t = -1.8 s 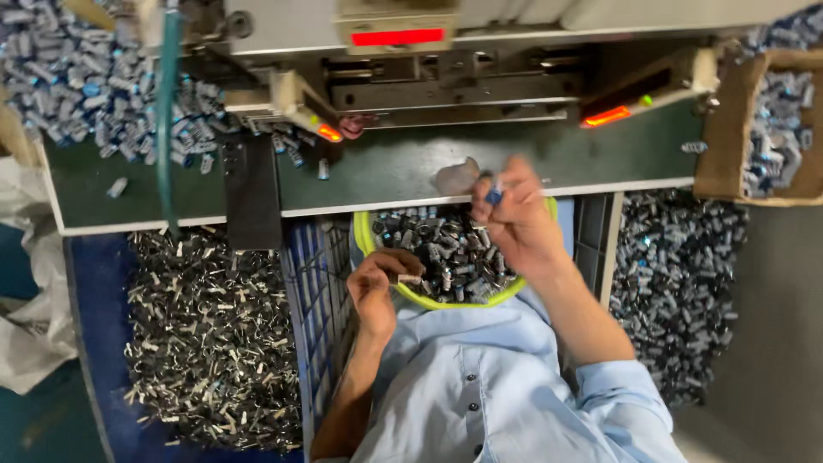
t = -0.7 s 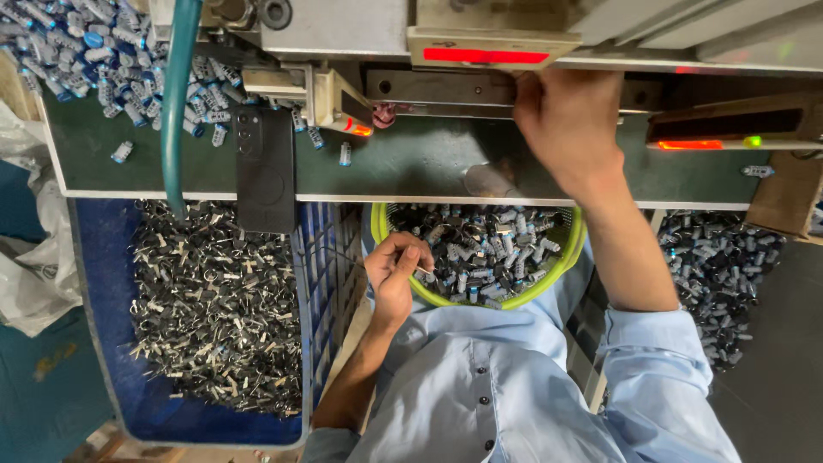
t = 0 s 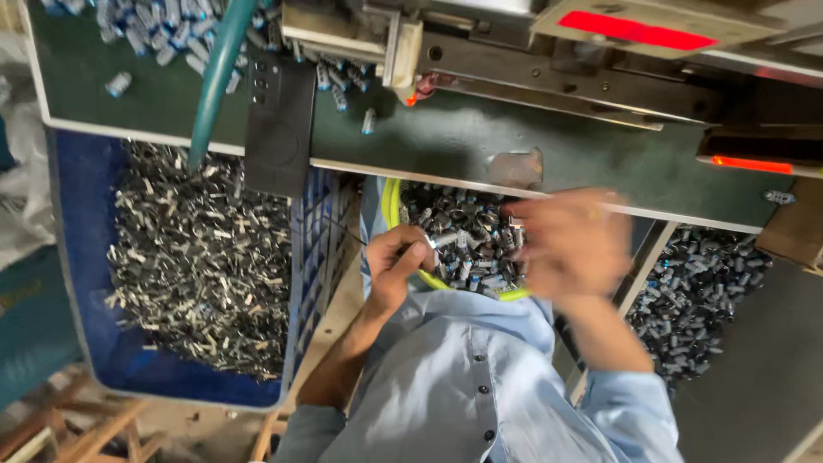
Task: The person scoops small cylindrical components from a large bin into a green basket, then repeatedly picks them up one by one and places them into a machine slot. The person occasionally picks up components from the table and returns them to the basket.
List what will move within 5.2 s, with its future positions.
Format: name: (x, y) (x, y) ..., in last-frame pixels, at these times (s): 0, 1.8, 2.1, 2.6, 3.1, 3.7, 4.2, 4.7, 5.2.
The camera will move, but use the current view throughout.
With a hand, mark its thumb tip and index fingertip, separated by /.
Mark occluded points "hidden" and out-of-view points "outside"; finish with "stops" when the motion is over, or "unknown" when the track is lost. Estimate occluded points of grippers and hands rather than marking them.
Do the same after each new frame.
gray and blue cylindrical component: hidden hidden hidden (512, 260) (535, 241) (612, 71) (623, 43) (623, 43) hidden
bunch of black and metal clips: (430, 244) hidden hidden hidden (483, 304) hidden hidden hidden hidden
left hand: (421, 247)/(427, 247) (490, 249)/(493, 234) (487, 240)/(497, 243) (507, 280)/(506, 264) (486, 302)/(488, 290) (466, 291)/(474, 299) (453, 282)/(457, 286) (504, 271)/(504, 264) (464, 300)/(466, 299)
right hand: (518, 226)/(528, 222) (624, 149)/(606, 135) (543, 235)/(540, 223) (532, 270)/(538, 265) (533, 248)/(554, 243) (652, 121)/(666, 118) (565, 226)/(547, 221) (507, 262)/(519, 253) (523, 249)/(548, 243)

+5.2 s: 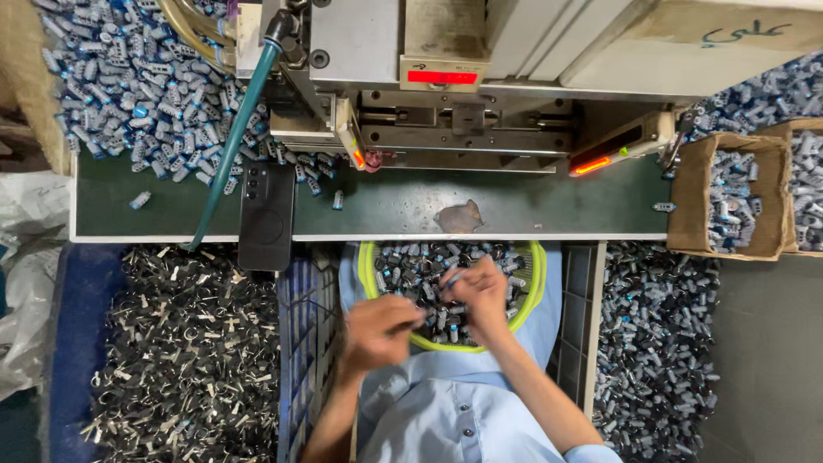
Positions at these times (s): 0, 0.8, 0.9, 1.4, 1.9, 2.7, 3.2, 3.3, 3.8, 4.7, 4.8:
gray and blue cylindrical component: (451, 280) (461, 197) (462, 185) (469, 122) hidden hidden hidden hidden hidden hidden hidden
gray and blue cylindrical component: hidden hidden hidden hidden (457, 283) (468, 265) (467, 117) (468, 116) (474, 107) hidden hidden
gray and blue cylindrical component: hidden hidden hidden hidden hidden hidden hidden hidden (435, 284) (483, 201) hidden
left hand: (406, 322)/(405, 318) (360, 298)/(397, 296) (379, 297)/(401, 297) (445, 274)/(446, 265) (449, 288)/(445, 279) (411, 284)/(411, 279) (391, 295)/(403, 314) (390, 294)/(402, 312) (417, 283)/(411, 278) (345, 329)/(372, 321) (380, 319)/(401, 310)
right hand: (450, 277)/(467, 267) (499, 133)/(480, 118) (507, 175)/(489, 156) (480, 275)/(478, 262) (464, 279)/(464, 271) (462, 265)/(480, 250) (481, 120)/(472, 115) (487, 126)/(474, 116) (430, 286)/(431, 274) (480, 201)/(494, 196) unknown

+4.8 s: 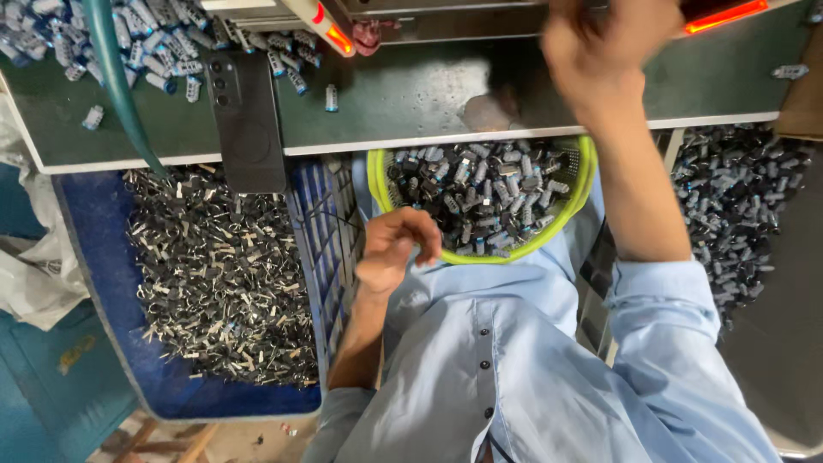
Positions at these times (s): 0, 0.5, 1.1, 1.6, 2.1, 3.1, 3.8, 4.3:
gray and blue cylindrical component: hidden hidden hidden (517, 186) (492, 176) outside outside outside
gray and blue cylindrical component: hidden hidden hidden hidden hidden hidden (471, 207) (504, 200)
left hand: (412, 245)/(436, 233) (514, 217)/(524, 187) (535, 189)/(543, 170) (510, 187)/(502, 177) (483, 186)/(480, 180) (458, 208)/(457, 200) (454, 210)/(445, 194) (484, 214)/(477, 205)

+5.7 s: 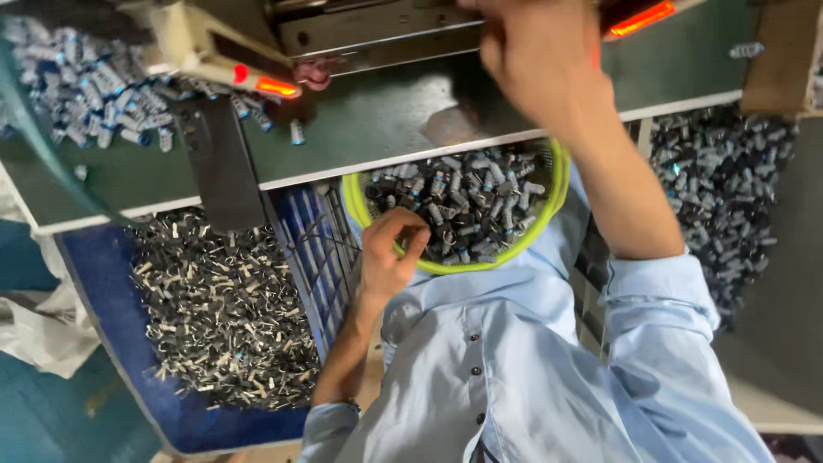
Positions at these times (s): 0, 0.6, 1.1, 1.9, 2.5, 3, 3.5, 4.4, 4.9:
gray and blue cylindrical component: hidden hidden (488, 193) (483, 189) (488, 25) hidden hidden hidden hidden
left hand: (426, 234)/(422, 229) (478, 212)/(477, 197) (478, 206)/(476, 184) (468, 200)/(464, 189) (365, 262)/(400, 247) (396, 251)/(407, 244) (477, 210)/(476, 202) (459, 229)/(465, 211) (464, 236)/(457, 220)
right hand: (493, 28)/(477, 14) (502, 198)/(495, 177) (514, 188)/(502, 189) (493, 191)/(501, 182) (491, 42)/(518, 30) (493, 143)/(488, 135) (498, 221)/(493, 204) (492, 197)/(514, 189) unknown

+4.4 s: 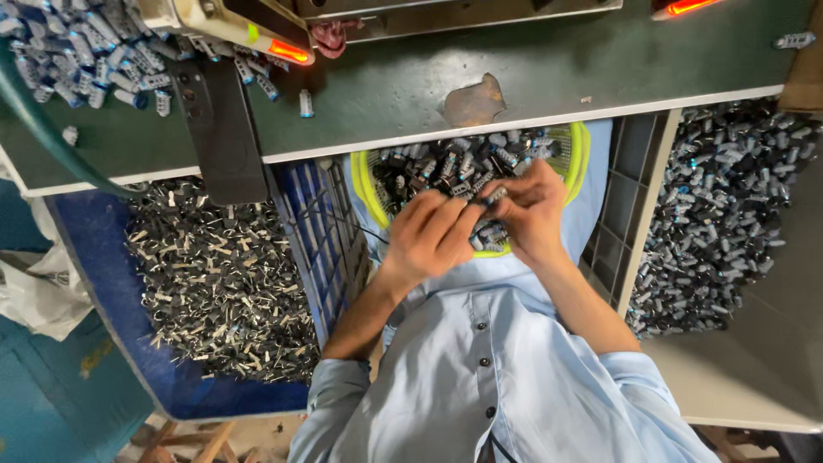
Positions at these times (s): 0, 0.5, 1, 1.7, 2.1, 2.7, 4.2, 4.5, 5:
gray and blue cylindrical component: hidden hidden hidden (483, 206) (505, 137) hidden hidden hidden hidden
bunch of black and metal clips: hidden hidden hidden hidden (396, 204) (422, 224) hidden hidden (438, 220)
left hand: (459, 226)/(466, 210) (463, 231)/(457, 216) (494, 216)/(498, 203) (468, 217)/(466, 204) (405, 205)/(410, 202) (387, 221)/(416, 222) (426, 212)/(421, 203) (447, 205)/(448, 186) (451, 209)/(452, 198)

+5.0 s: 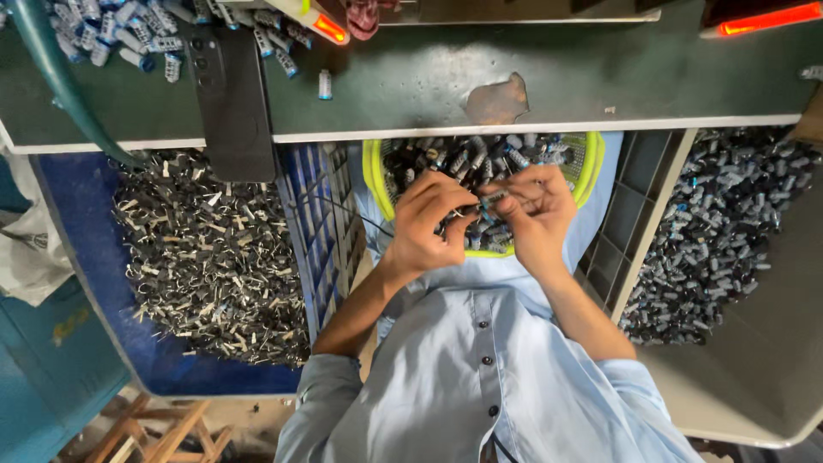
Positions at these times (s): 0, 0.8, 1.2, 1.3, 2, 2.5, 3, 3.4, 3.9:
gray and blue cylindrical component: (491, 199) (466, 214) (548, 167) (543, 152) hidden hidden hidden hidden hidden
gray and blue cylindrical component: hidden hidden (394, 243) (381, 234) (426, 215) (456, 201) (435, 198) (541, 143) hidden
bunch of black and metal clips: (453, 219) (430, 241) (422, 226) (418, 218) (416, 215) (415, 214) (352, 255) (147, 333) hidden
left hand: (467, 209)/(471, 198) (457, 233)/(441, 227) (413, 251)/(407, 243) (414, 221)/(415, 214) (362, 224)/(381, 233) (435, 212)/(428, 202) (382, 258)/(378, 254) (150, 287)/(167, 294) (259, 180)/(241, 191)
right hand: (500, 198)/(512, 189) (465, 211)/(486, 201) (533, 165)/(556, 143) (527, 167)/(553, 135) (580, 55)/(578, 41) (465, 202)/(481, 192) (431, 215)/(457, 198) (534, 143)/(549, 123) outside

